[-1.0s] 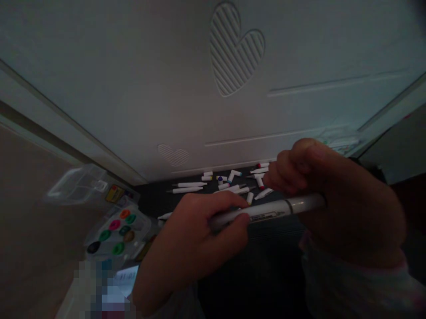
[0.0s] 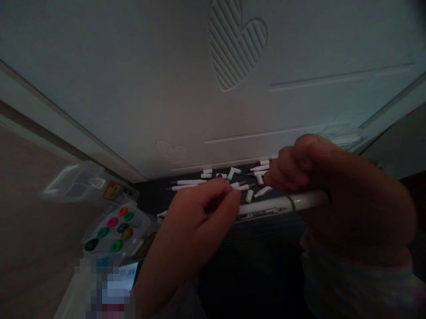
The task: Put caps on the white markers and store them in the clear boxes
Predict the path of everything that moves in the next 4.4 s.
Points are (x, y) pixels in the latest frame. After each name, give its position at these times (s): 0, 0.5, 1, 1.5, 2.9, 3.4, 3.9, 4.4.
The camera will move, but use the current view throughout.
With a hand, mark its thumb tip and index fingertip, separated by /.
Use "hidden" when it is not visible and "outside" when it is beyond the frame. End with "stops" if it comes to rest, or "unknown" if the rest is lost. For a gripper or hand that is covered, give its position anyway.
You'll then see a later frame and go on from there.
left hand: (240, 194)/(233, 221) (226, 182)/(240, 216) (232, 187)/(236, 218) (234, 194)/(237, 215) stops
right hand: (295, 150)/(307, 178) (300, 145)/(309, 170) (300, 145)/(311, 173) (299, 145)/(308, 171) (299, 145)/(313, 171) (299, 146)/(312, 172) (302, 145)/(311, 172) (299, 145)/(308, 173)

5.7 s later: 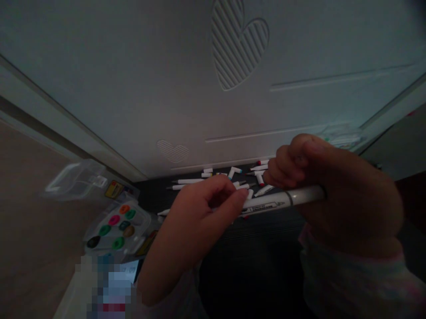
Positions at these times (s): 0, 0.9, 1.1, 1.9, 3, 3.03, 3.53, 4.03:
white marker with purple ends: (264, 204) (261, 202) (259, 201) (259, 201) (273, 207) (274, 208) (274, 211) (275, 211)
left hand: (248, 193)/(236, 216) (244, 189)/(233, 212) (244, 188)/(235, 210) (241, 185)/(239, 204) (255, 198)/(252, 219) (256, 199)/(252, 220) (259, 206)/(254, 227) (256, 209)/(253, 232)
right hand: (297, 144)/(310, 171) (292, 144)/(303, 170) (288, 143)/(297, 166) (288, 145)/(299, 167) (302, 139)/(312, 165) (302, 139)/(313, 166) (301, 144)/(316, 171) (296, 148)/(314, 173)

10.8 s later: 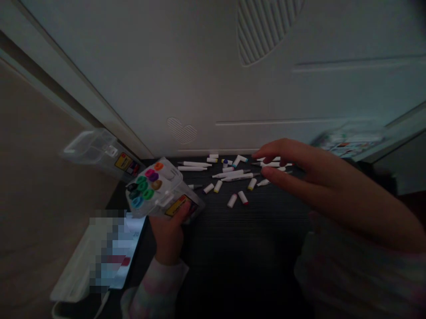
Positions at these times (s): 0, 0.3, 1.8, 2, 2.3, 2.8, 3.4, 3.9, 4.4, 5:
white marker with purple ends: (154, 177) (162, 177) (173, 173) stops
white marker with red tips: (275, 163) (275, 163) (275, 163) (275, 163) (275, 163) (275, 163) (273, 163) (277, 152) (272, 116) (332, 134)
left hand: (188, 202)/(178, 195) (184, 201)/(171, 190) (227, 209)/(224, 194) (263, 195)/(264, 187) (277, 183)/(273, 179) (267, 159)/(266, 160) (259, 161)/(259, 162) (265, 157)/(264, 157) (267, 144)/(268, 145) (259, 153)/(263, 158)
right hand: (265, 171)/(251, 161) (266, 169)/(252, 159) outside unknown

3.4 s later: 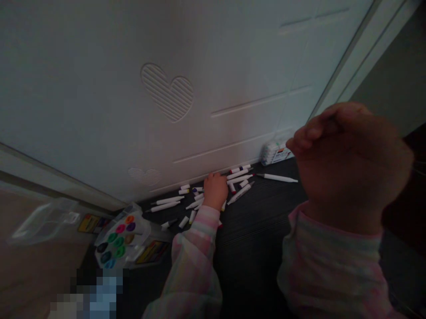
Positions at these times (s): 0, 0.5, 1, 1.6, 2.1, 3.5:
white marker with red tips: (239, 179) (236, 170) (204, 153) (236, 162) (265, 147) (273, 143)
white cap with red end: (217, 222) (217, 222) (217, 222) (217, 222) (219, 222) (203, 194)
left hand: (224, 182)/(226, 182) (224, 180)/(225, 179) (198, 182)/(203, 180) (199, 189)/(206, 190) (218, 219)/(217, 213) (196, 186)/(195, 190)
right hand: (338, 115)/(335, 122) (334, 115)/(328, 123) (241, 142)/(234, 145) (217, 156)/(224, 168) (255, 133)/(263, 147) (265, 130)/(266, 139)

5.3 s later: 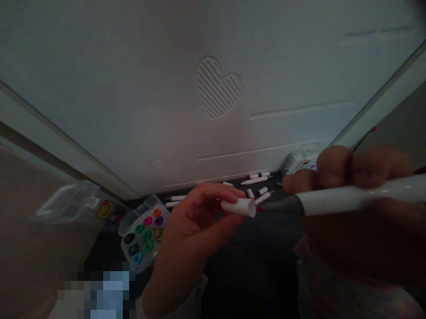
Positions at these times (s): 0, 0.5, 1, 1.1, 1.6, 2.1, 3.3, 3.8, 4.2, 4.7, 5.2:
white marker with red tips: (356, 197) (326, 184) (307, 182) (308, 184) (303, 187) (283, 202) (174, 189) (164, 223) (191, 229) (204, 236) (204, 228)
white cap with red end: (238, 206) (238, 207) (236, 205) (236, 205) (235, 208) (231, 233) (228, 200) (222, 236) (244, 255) (257, 240) (256, 238)
left hand: (244, 216)/(239, 204) (242, 218)/(242, 201) (240, 216)/(241, 199) (242, 217)/(242, 200) (241, 217)/(240, 203) (271, 223)/(261, 214) (198, 190)/(201, 194) (138, 187)/(146, 230) (175, 190)/(176, 232) (191, 205)/(196, 248) (195, 197)/(197, 229)

